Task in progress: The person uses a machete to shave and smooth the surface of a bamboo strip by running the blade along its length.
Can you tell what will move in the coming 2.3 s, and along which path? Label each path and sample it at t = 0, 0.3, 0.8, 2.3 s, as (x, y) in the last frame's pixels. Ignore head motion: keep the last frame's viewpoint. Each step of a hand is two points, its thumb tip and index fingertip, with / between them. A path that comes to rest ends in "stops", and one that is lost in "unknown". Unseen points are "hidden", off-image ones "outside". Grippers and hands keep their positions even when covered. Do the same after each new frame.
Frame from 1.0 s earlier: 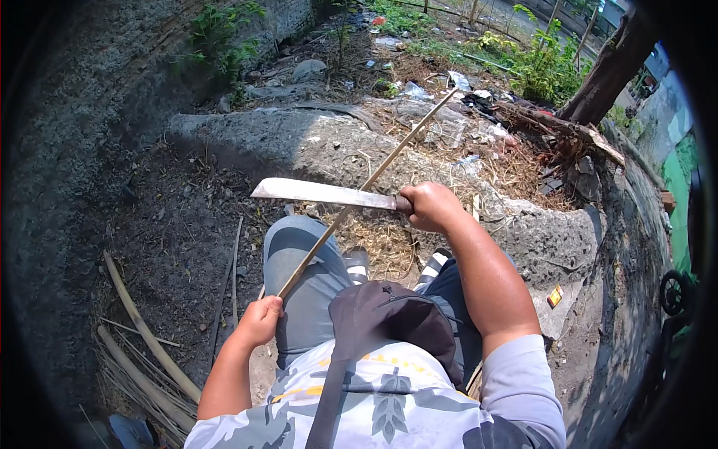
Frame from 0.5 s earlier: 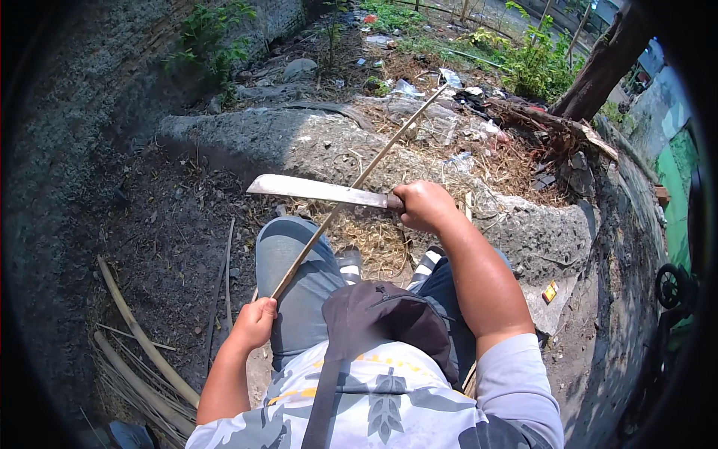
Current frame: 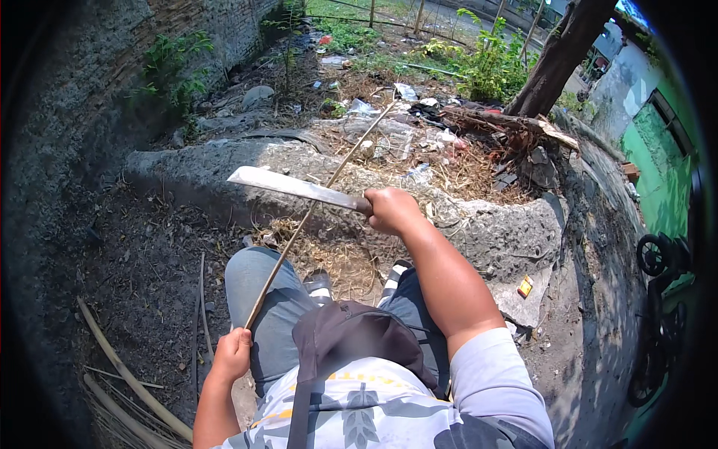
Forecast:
machete with dark handle: (303, 190) (283, 225) (299, 195) (291, 210)
long thin bamboo strip: (322, 193) (320, 205) (318, 201) (304, 194)
right hand: (374, 217)/(370, 209) (361, 236)/(355, 229) (366, 228)/(363, 219) (365, 229)/(359, 220)

